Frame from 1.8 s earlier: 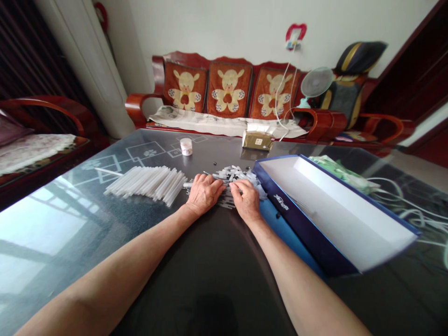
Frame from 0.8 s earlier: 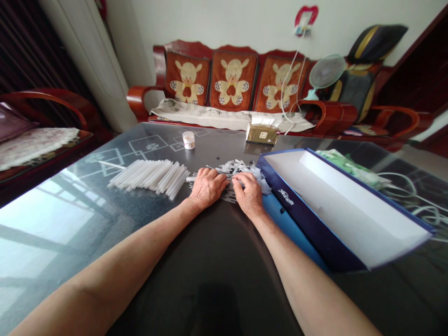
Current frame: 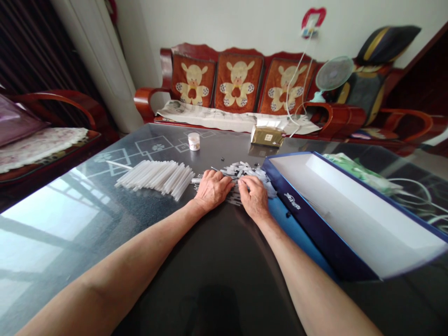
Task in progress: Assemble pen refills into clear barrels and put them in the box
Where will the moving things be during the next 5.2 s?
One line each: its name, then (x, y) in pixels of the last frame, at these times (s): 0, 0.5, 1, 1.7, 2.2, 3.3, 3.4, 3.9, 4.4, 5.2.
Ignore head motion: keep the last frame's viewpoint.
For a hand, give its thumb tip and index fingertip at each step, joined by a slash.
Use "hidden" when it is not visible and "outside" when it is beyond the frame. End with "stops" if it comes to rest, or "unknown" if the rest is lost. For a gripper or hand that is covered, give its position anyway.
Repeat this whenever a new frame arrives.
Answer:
clear pen barrel: (212, 181) (212, 181) (212, 181) (209, 181) (208, 182) (203, 178) (201, 179) (199, 178) (207, 178) (210, 158)
left hand: (234, 183)/(229, 183) (234, 183)/(228, 183) (234, 183)/(228, 183) (231, 181)/(228, 181) (230, 180)/(228, 180) (229, 180)/(226, 179) (228, 178)/(226, 177) (223, 175)/(224, 169) (226, 179)/(229, 166) (217, 158)/(218, 156)
right hand: (241, 181)/(238, 181) (240, 182)/(236, 182) (240, 183)/(237, 182) (259, 171)/(256, 169) (252, 173)/(250, 169) (236, 181)/(231, 180) (243, 178)/(240, 177) (251, 174)/(248, 174) (236, 175)/(232, 173) (221, 182)/(225, 181)

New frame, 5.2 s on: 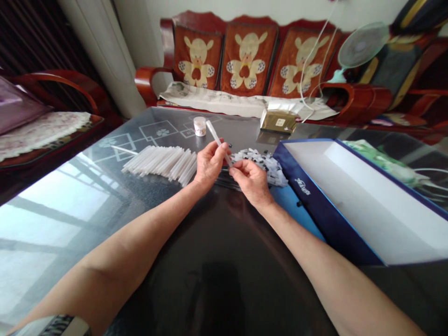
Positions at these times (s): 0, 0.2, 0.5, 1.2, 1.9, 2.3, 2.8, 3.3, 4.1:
clear pen barrel: (218, 143) (230, 141) (230, 163) (230, 163) (234, 169) (233, 174) (234, 171) (235, 172) (236, 163)
left hand: (226, 142)/(226, 141) (232, 148)/(232, 145) (240, 167)/(237, 165) (235, 165)/(234, 162) (245, 167)/(239, 178) (248, 162)/(245, 173) (248, 167)/(241, 176) (249, 160)/(247, 172) (243, 168)/(241, 163)
right hand: (231, 168)/(234, 168) (245, 159)/(243, 155) (251, 154)/(247, 157) (248, 156)/(246, 163) (250, 156)/(249, 159) (254, 154)/(250, 160) (249, 154)/(249, 157) (254, 152)/(250, 155) (246, 166)/(251, 179)

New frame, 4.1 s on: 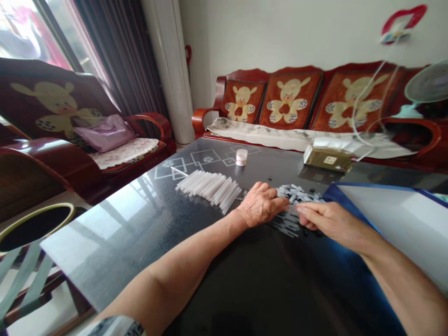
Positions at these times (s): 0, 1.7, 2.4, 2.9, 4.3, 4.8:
clear pen barrel: (281, 202) (266, 187) (211, 182) hidden hidden hidden
left hand: (289, 209)/(286, 202) (278, 184)/(280, 188) (222, 178)/(219, 181) (222, 178)/(219, 180) (256, 190)/(252, 194) (257, 192)/(251, 196)
right hand: (295, 208)/(299, 222) (337, 183)/(332, 180) (266, 223)/(260, 221) (266, 223)/(260, 221) (332, 211)/(325, 209) (393, 245)/(394, 247)

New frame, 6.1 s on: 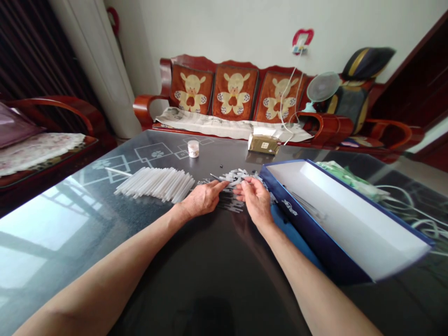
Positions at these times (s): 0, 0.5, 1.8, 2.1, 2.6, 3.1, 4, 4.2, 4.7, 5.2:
clear pen barrel: (234, 189) (204, 190) (204, 190) (204, 190) (204, 191) (202, 190) (190, 185) (194, 184) (198, 170) (218, 174)
left hand: (218, 195)/(229, 183) (227, 191)/(225, 187) (227, 192)/(222, 193) (227, 193)/(222, 194) (227, 192)/(222, 193) (224, 191)/(222, 189) (220, 186)/(216, 186) (219, 188)/(217, 185) (209, 174)/(215, 169) (214, 170)/(211, 170)
right hand: (240, 181)/(242, 180) (230, 183)/(231, 191) (226, 188)/(227, 190) (228, 187)/(228, 194) (229, 189)/(229, 192) (261, 185)/(259, 184) (241, 187)/(238, 180) (235, 190)/(231, 189) (236, 189)/(233, 182) (245, 177)/(244, 179)

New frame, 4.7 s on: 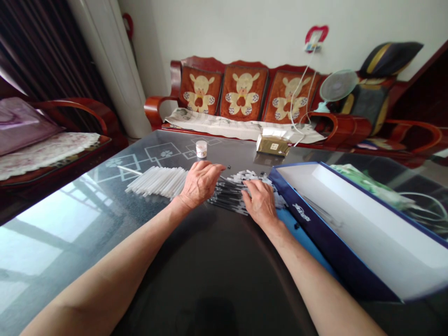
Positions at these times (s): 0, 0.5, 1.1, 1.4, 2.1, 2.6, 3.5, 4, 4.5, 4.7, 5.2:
clear pen barrel: (207, 171) (227, 176) (228, 188) (228, 189) (217, 193) (164, 176) hidden hidden hidden hidden hidden
left hand: (218, 175)/(224, 170) (224, 171)/(220, 171) (232, 189)/(231, 188) (229, 189)/(234, 187) (237, 191)/(237, 197) (174, 169)/(174, 171) (217, 183)/(220, 179) (217, 184)/(220, 180) (217, 185)/(220, 181) (218, 186)/(221, 181) (239, 203)/(241, 184)
right hand: (245, 191)/(242, 184) (255, 179)/(253, 181) (242, 185)/(243, 190) (244, 185)/(244, 188) (267, 178)/(265, 179) (235, 202)/(232, 198) (272, 184)/(268, 182) (312, 198)/(307, 199) (305, 199)/(304, 199) (312, 193)/(311, 193) (249, 184)/(253, 174)

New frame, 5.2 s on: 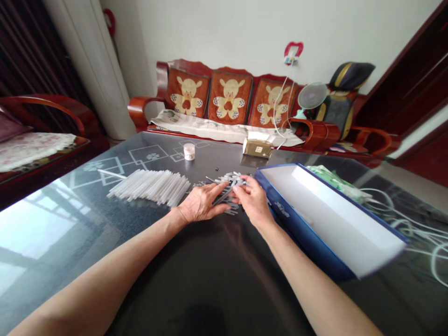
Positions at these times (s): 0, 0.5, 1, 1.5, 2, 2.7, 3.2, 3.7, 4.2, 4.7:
clear pen barrel: (227, 190) (203, 191) (201, 193) (201, 193) (201, 193) (202, 194) (199, 193) (200, 192) (203, 194) (193, 189)
left hand: (225, 203)/(227, 185) (224, 196)/(223, 193) (224, 197)/(220, 195) (224, 197)/(219, 195) (224, 198)/(220, 196) (224, 198)/(219, 197) (222, 197)/(218, 196) (222, 197)/(217, 196) (224, 201)/(222, 199) (221, 196)/(217, 194)
right hand: (234, 184)/(238, 175) (229, 191)/(227, 198) (225, 196)/(226, 191) (227, 195)/(227, 192) (226, 194)/(226, 195) (225, 195)/(226, 199) (236, 194)/(234, 191) (259, 204)/(254, 205) (227, 200)/(226, 200) (232, 198)/(228, 192)

